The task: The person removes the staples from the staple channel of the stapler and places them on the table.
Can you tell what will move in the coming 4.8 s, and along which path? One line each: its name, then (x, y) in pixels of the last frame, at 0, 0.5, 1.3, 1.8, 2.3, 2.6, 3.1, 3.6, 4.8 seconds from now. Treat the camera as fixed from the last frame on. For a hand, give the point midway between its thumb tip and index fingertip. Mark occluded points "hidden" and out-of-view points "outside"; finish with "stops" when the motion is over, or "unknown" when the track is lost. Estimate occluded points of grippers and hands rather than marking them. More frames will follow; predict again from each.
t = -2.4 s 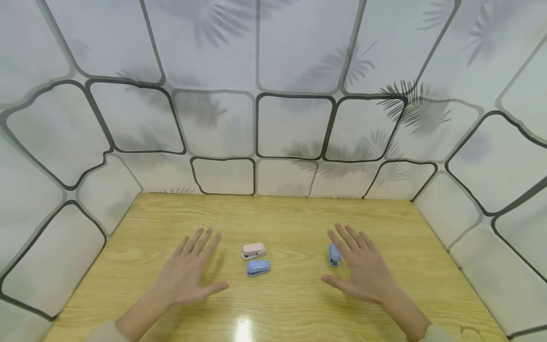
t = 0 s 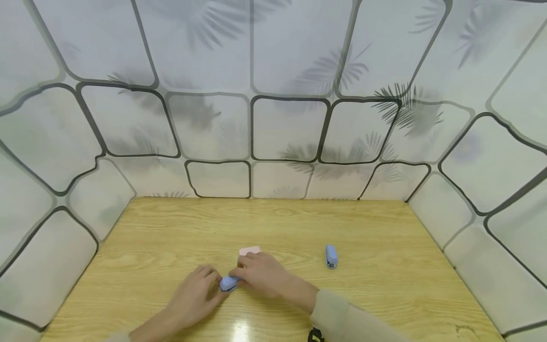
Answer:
small blue stapler: (230, 282) (218, 286) (214, 284) (212, 283) (210, 280) (210, 278) (212, 271) stops
left hand: (225, 289) (214, 293) (213, 293) (212, 293) (206, 293) (204, 291) stops
right hand: (234, 279) (222, 283) (215, 285) (213, 281) (213, 270) (213, 265) (221, 256) (223, 254) (209, 277)

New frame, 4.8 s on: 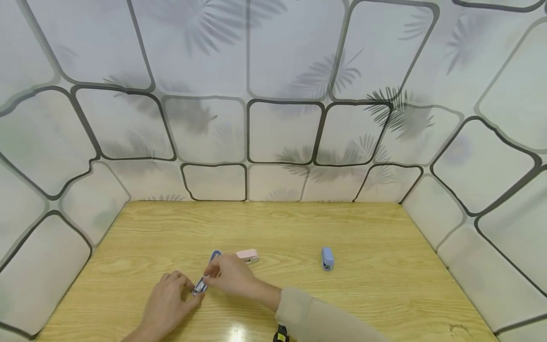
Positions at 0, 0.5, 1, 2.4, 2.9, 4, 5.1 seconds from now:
silver strip of staples: hidden hidden hidden (198, 283) (204, 277) (209, 309) (209, 309)
right hand: (206, 280) (201, 283) (199, 284) (201, 280) (208, 277) (211, 302) (249, 257)

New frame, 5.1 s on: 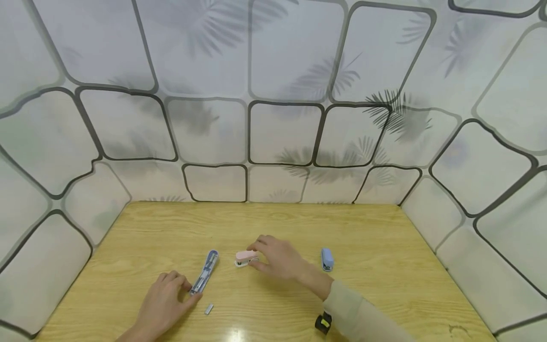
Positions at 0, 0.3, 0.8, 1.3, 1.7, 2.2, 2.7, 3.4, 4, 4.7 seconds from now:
small pink stapler: (247, 258) (246, 258) (246, 258) (250, 261) (258, 267) (265, 274) stops
left hand: (197, 294) (197, 294) (197, 294) (199, 286) (219, 281) (249, 284) (260, 285) stops
right hand: (249, 257) (250, 254) (248, 255) (253, 257) (260, 264) (269, 269) (270, 273) (265, 275) (265, 273) (266, 265)

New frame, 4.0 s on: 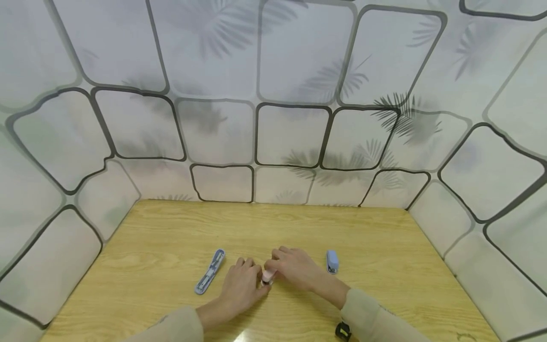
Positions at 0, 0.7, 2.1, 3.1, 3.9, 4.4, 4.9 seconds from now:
small pink stapler: (268, 276) (270, 273) (272, 265) stops
right hand: (270, 273) (271, 265) (278, 252) (286, 259) (269, 269) (267, 271) (266, 273)

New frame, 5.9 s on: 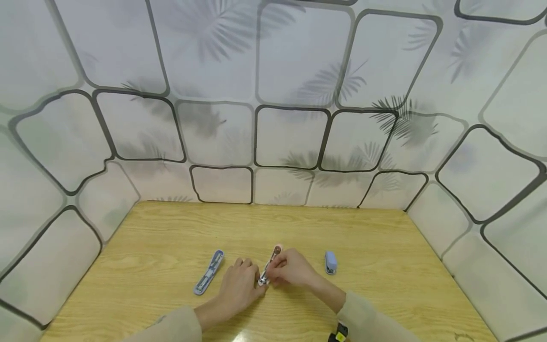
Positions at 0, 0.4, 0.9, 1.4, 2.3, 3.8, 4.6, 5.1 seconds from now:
small blue stapler: (331, 262) (331, 262) (331, 262) (331, 262) (331, 262) (332, 263) (328, 270) (319, 276)
silver strip of staples: (267, 276) (274, 274) (277, 290) (274, 300) (273, 301) (273, 301) (273, 301) hidden
left hand: (261, 286) (262, 287) (262, 286) (262, 286) (262, 286) (262, 286) (264, 282) (286, 287)
right hand: (268, 273) (275, 274) (278, 286) (275, 296) (287, 283) (328, 263) (327, 268) (318, 274)

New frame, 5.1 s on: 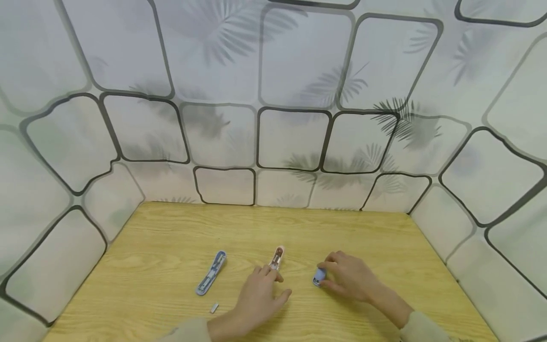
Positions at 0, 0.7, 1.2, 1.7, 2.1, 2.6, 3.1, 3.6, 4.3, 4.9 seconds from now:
left hand: (287, 288) (308, 293) (309, 287) stops
right hand: (319, 275) (318, 278) (318, 277) (315, 279) (315, 279) (314, 280) (317, 277) (319, 272) (325, 264) (329, 257)

